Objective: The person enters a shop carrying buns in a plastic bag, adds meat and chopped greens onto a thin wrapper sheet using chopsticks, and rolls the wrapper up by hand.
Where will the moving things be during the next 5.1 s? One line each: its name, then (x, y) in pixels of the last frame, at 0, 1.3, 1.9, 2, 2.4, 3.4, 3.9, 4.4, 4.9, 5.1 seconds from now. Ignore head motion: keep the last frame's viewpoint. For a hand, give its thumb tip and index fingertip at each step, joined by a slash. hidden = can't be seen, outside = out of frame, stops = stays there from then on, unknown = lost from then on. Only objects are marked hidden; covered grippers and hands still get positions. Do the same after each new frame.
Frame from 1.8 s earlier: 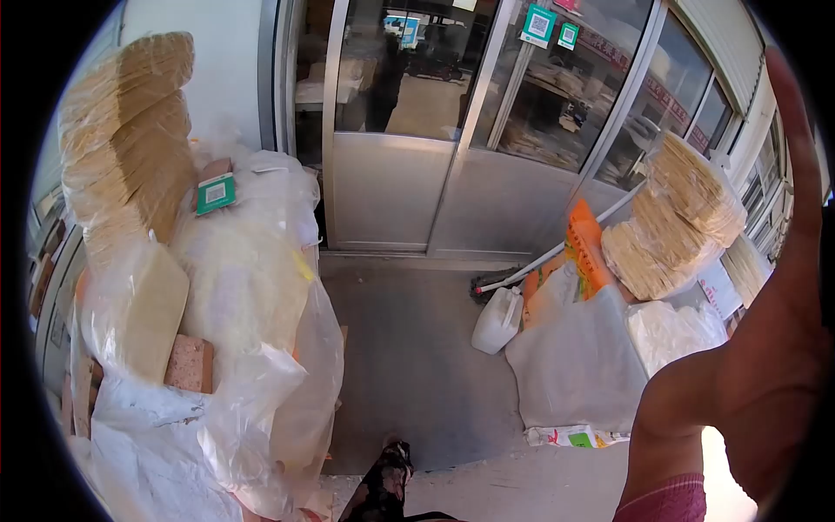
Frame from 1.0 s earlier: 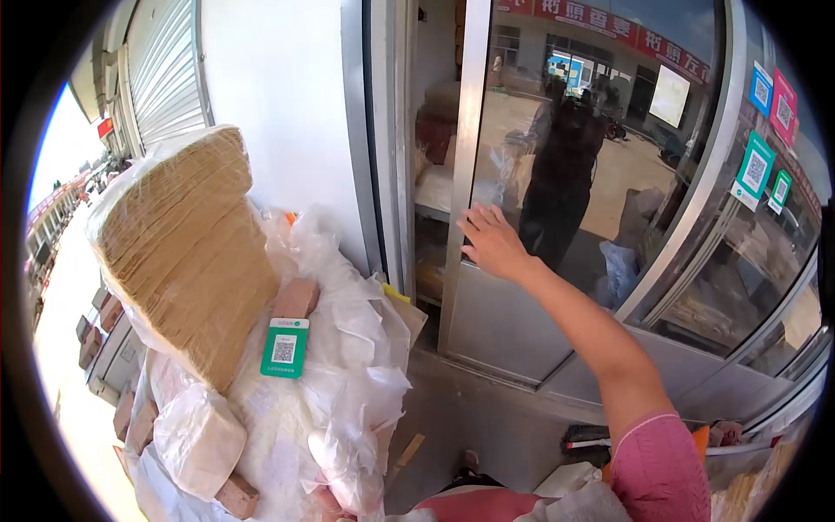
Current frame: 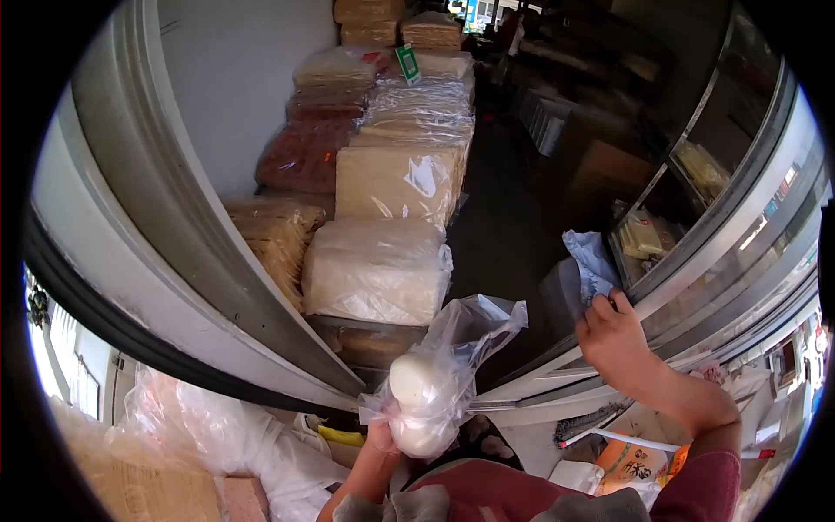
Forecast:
sliding glass door with metal frame: (731, 274) (685, 431) hidden hidden hidden hidden hidden hidden hidden hidden
clear plastic bag of white buns: (428, 395) (561, 128) (551, 115) (547, 117) (515, 87) (494, 55) (490, 49) (481, 41) (468, 33) (468, 32)
left hand: (394, 404)/(418, 378) (551, 120)/(556, 125) (542, 109)/(546, 110) (538, 110)/(541, 112) (508, 84)/(511, 86) (491, 52)/(489, 55) (487, 51)/(484, 49) (481, 40)/(480, 41) (466, 31)/(466, 32) (466, 31)/(467, 32)
right hand: (594, 340)/(592, 325) (546, 342)/(545, 355) (668, 320)/(673, 327) (656, 284)/(660, 291) (584, 172)/(587, 177) (507, 62)/(504, 65) (490, 48)/(490, 49) (482, 40)/(481, 42) (475, 37)/(476, 38) (480, 47)/(481, 50)

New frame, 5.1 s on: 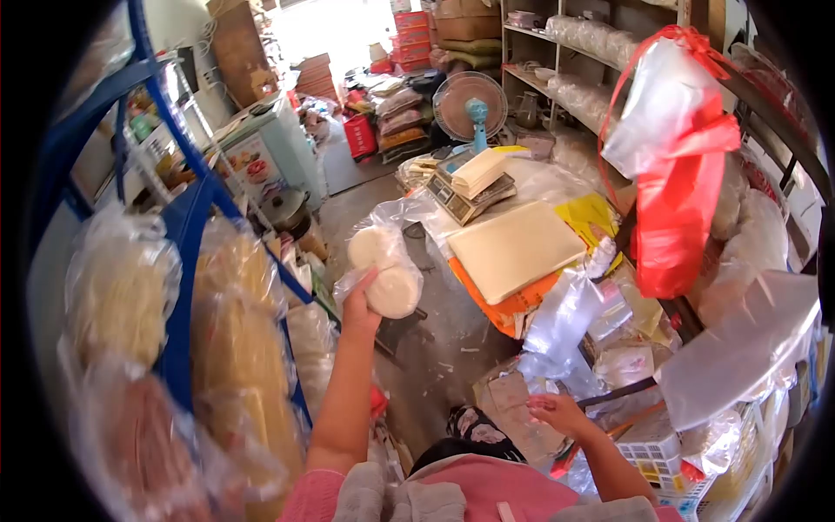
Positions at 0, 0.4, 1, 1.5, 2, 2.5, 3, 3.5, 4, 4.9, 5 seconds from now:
clear plastic bag of white buns: (382, 269) (372, 164) (373, 115) (363, 107) (397, 106) (412, 104) (427, 108) (427, 106) (442, 97) (464, 96) (469, 100)
pair of wooden chopsticks: hidden hidden (428, 163) (428, 163) (428, 163) (428, 163) (429, 158) (434, 110) (443, 104) (464, 103) (466, 104)
left hand: (371, 269)/(372, 259) (362, 168)/(365, 167) (369, 116)/(368, 116) (362, 106)/(361, 105) (395, 105)/(396, 105) (410, 101)/(414, 101) (424, 104)/(431, 106) (424, 104)/(433, 104) (439, 91)/(445, 91) (448, 92)/(456, 90) (448, 93)/(454, 92)
right hand: (532, 413)/(529, 401) (508, 296)/(508, 299) (381, 83)/(376, 79) (374, 103)/(371, 101) (410, 151)/(412, 151) (417, 155)/(418, 156) (419, 151)/(420, 151) (432, 103)/(436, 101) (438, 96)/(441, 98) (458, 94)/(463, 95) (460, 95)/(465, 96)

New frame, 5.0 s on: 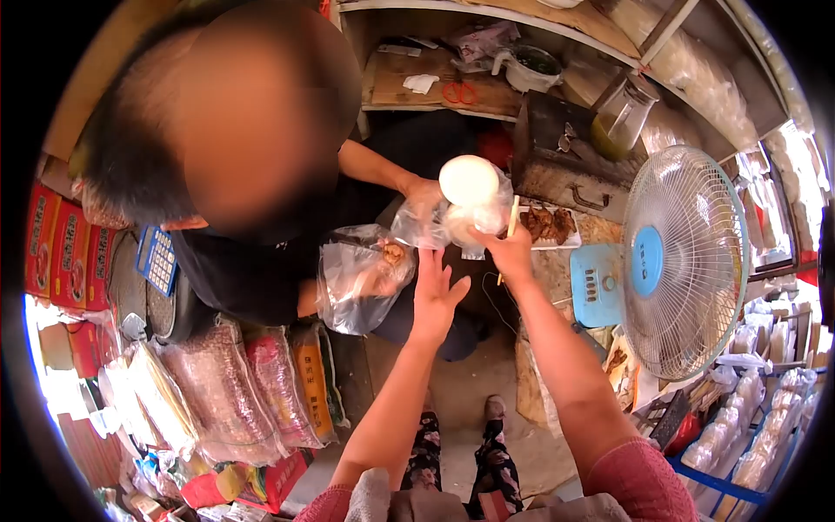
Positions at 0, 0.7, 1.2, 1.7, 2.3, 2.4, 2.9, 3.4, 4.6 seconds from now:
clear plastic bag of white buns: (467, 200) (494, 82) stops
pair of wooden chopsticks: (510, 231) (524, 265) (616, 415) (601, 421) (656, 452) (662, 470) outside outside outside
thin pale wrapper sheet with meat filling: (622, 361) (622, 361) (622, 361) (614, 377) (667, 426) (670, 445) (609, 518) outside (540, 466)
left hand: (467, 283)/(426, 238) (490, 370)/(482, 340) (587, 405)/(584, 394) (584, 396)/(582, 388) (650, 417)/(654, 423) (655, 438)/(658, 438) outside/(627, 502) outside (530, 478)/(559, 439)
right hand: (474, 230)/(484, 213) (531, 265)/(544, 247) (615, 411)/(615, 405) (603, 405)/(603, 399) (652, 456)/(653, 449) (662, 470)/(660, 468) unknown

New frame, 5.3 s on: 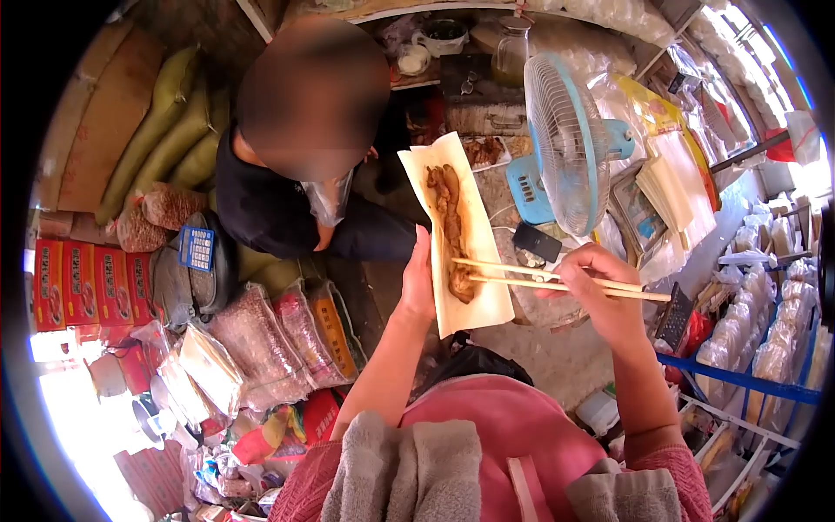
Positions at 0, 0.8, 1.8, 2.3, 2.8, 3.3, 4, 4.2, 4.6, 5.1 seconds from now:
pair of wooden chopsticks: (561, 279) (491, 147) (454, 23) (452, 32) (451, 32) (458, 31) (436, 27) (438, 24) (451, 28) (452, 30)
thin pale wrapper sheet with meat filling: (454, 235) (429, 192) (402, 83) (404, 68) (408, 59) (416, 55) stops
portion of chopped greens: hidden hidden hidden hidden hidden (437, 32) (413, 31) (416, 37) stops
left hand: (416, 227)/(463, 220) (402, 178)/(443, 181) (386, 81)/(403, 79) (390, 66)/(404, 63) (392, 56)/(407, 53) (401, 48)/(417, 50) (404, 45)/(422, 47) (404, 44)/(423, 46) (401, 45)/(419, 46) (399, 46)/(416, 48)
right hand: (572, 265)/(562, 272) (484, 132)/(480, 138) (455, 17)/(455, 21) (451, 27)/(451, 27) (451, 28)/(450, 30) (462, 28)/(460, 29) (432, 20)/(431, 21) (439, 17)/(437, 17) (452, 23)/(451, 22) (449, 26)/(449, 28)

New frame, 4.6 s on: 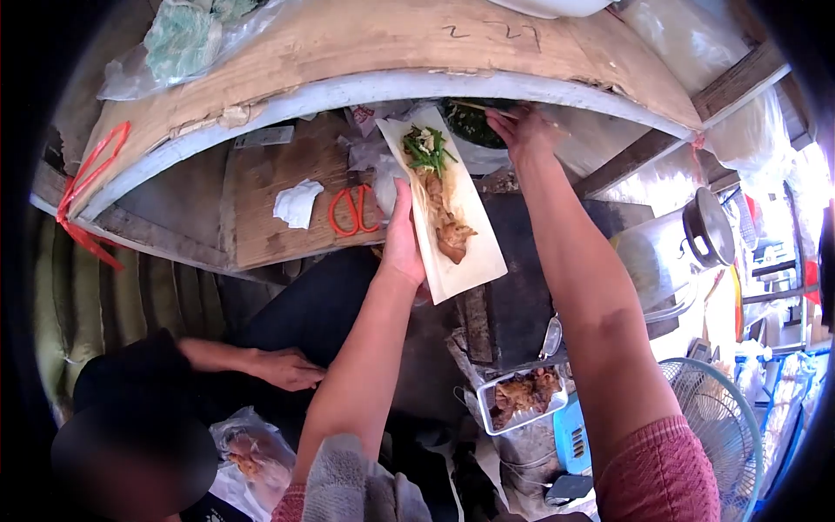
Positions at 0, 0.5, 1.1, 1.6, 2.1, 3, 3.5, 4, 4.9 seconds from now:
pair of wooden chopsticks: (511, 116) (507, 117) (529, 123) (529, 169) (525, 139) (536, 124) (526, 210) (531, 248) (501, 180)
thin pale wrapper sheet with meat filling: (442, 202) (435, 204) (437, 198) (435, 197) (430, 195) (425, 195) (427, 196) (427, 218) (440, 231)
portion of chopped greens: (428, 149) (421, 151) (423, 148) (425, 163) (420, 166) (415, 166) (421, 174) (421, 205) (439, 225)
left hand: (396, 179)/(441, 175) (392, 181)/(432, 177) (390, 175)/(431, 169) (386, 172)/(431, 163) (384, 173)/(424, 166) (377, 171)/(417, 162) (375, 174)/(420, 161) (377, 196)/(422, 182) (394, 206)/(442, 197)
right hand: (519, 106)/(512, 100) (503, 107)/(500, 109) (539, 116)/(534, 115) (518, 152)/(503, 151) (526, 124)/(520, 117) (546, 116)/(538, 114) (514, 189)/(502, 189) (521, 227)/(504, 225) (492, 163)/(480, 153)

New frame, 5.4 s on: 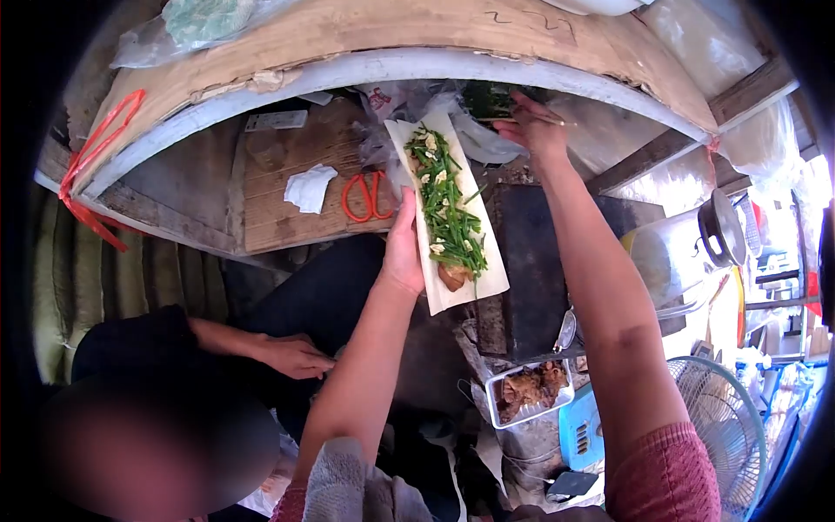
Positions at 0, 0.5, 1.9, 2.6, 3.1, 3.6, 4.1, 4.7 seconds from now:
pair of wooden chopsticks: (526, 119) (543, 117) (560, 164) (525, 132) hidden hidden hidden hidden
thin pale wrapper sheet with meat filling: (447, 209) (454, 206) (464, 203) (426, 259) outside hidden hidden hidden
portion of chopped greens: (446, 202) (452, 200) (463, 194) (425, 251) outside hidden hidden hidden
left hand: (404, 187)/(444, 183) (412, 181)/(452, 179) (426, 177)/(472, 180) (383, 258)/(415, 239) outside/(484, 491) unknown
right hand: (517, 110)/(511, 97) (545, 108)/(538, 101) (553, 138)/(538, 139) (512, 135)/(523, 135) outside unknown

